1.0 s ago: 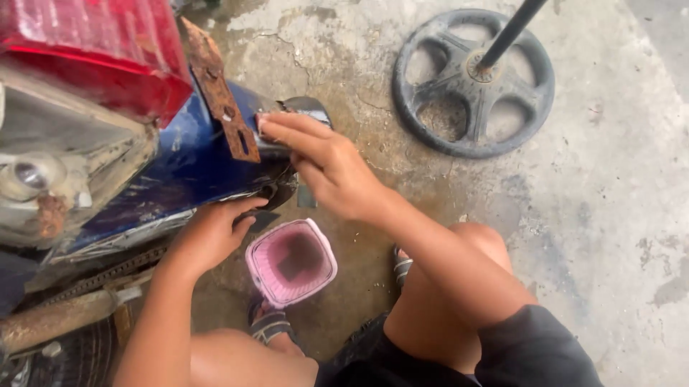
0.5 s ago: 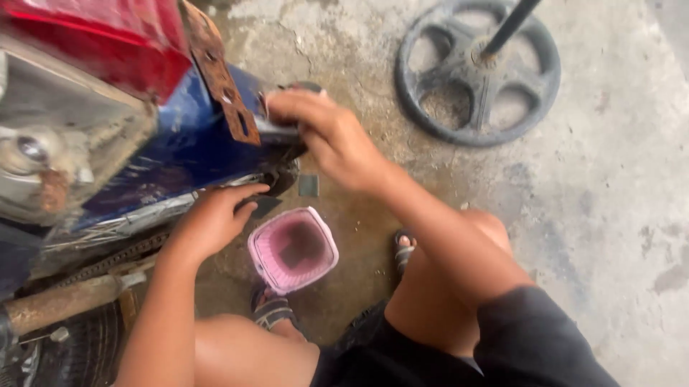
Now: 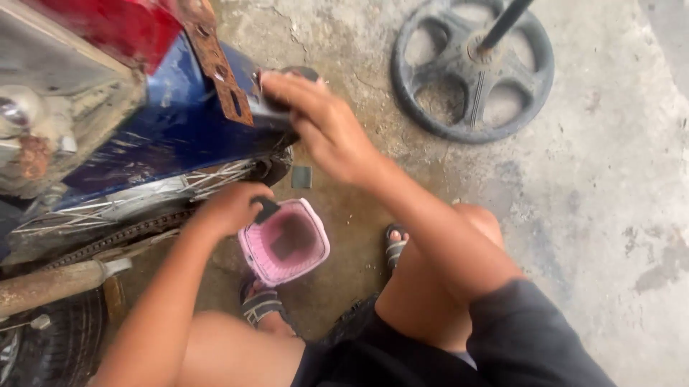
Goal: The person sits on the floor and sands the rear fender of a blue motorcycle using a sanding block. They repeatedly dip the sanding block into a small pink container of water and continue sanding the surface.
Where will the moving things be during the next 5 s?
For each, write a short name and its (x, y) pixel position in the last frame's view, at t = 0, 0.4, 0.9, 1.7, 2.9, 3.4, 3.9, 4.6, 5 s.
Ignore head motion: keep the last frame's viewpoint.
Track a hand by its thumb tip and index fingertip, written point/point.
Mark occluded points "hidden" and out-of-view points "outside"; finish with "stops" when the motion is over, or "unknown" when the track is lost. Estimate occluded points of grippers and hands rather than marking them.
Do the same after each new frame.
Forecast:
black sandpaper piece: (265, 209) (279, 232) (290, 251) (249, 229) (238, 246) stops
gray-brown sanding pad: (266, 88) (266, 88) (269, 92) (272, 94) (262, 99) (277, 99) (268, 95) hidden hidden
left hand: (258, 211)/(273, 208) (273, 258)/(284, 248) (294, 247)/(295, 236) (244, 219)/(252, 214) (230, 237)/(244, 230) (225, 238)/(241, 231) stops
right hand: (301, 121)/(266, 90) (309, 124)/(263, 90) (317, 130)/(266, 96) (309, 126)/(266, 91) (310, 125)/(257, 94) (299, 125)/(265, 82) (296, 121)/(264, 109) (299, 124)/(267, 128) (290, 117)/(275, 121)

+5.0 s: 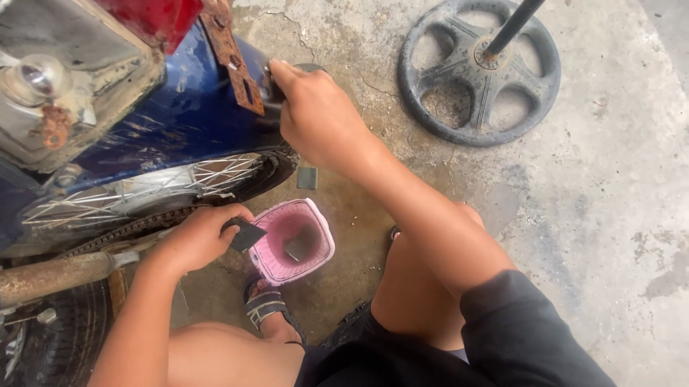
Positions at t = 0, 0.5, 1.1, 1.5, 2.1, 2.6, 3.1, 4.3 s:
gray-brown sanding pad: hidden hidden hidden (281, 74) (287, 69) (292, 73) (293, 81) (307, 76)
left hand: (234, 230)/(250, 225) (236, 228)/(252, 225) (235, 229)/(250, 223) (233, 231)/(250, 222) (236, 231)/(252, 223) (237, 232)/(254, 227) (238, 230)/(257, 226) (247, 226)/(264, 219)
right hand: (303, 105)/(288, 109) (305, 115)/(284, 107) (349, 69)/(321, 31) (307, 98)/(272, 56) (331, 132)/(267, 59) (311, 138)/(269, 57) (293, 172)/(278, 65) (323, 109)/(299, 75)

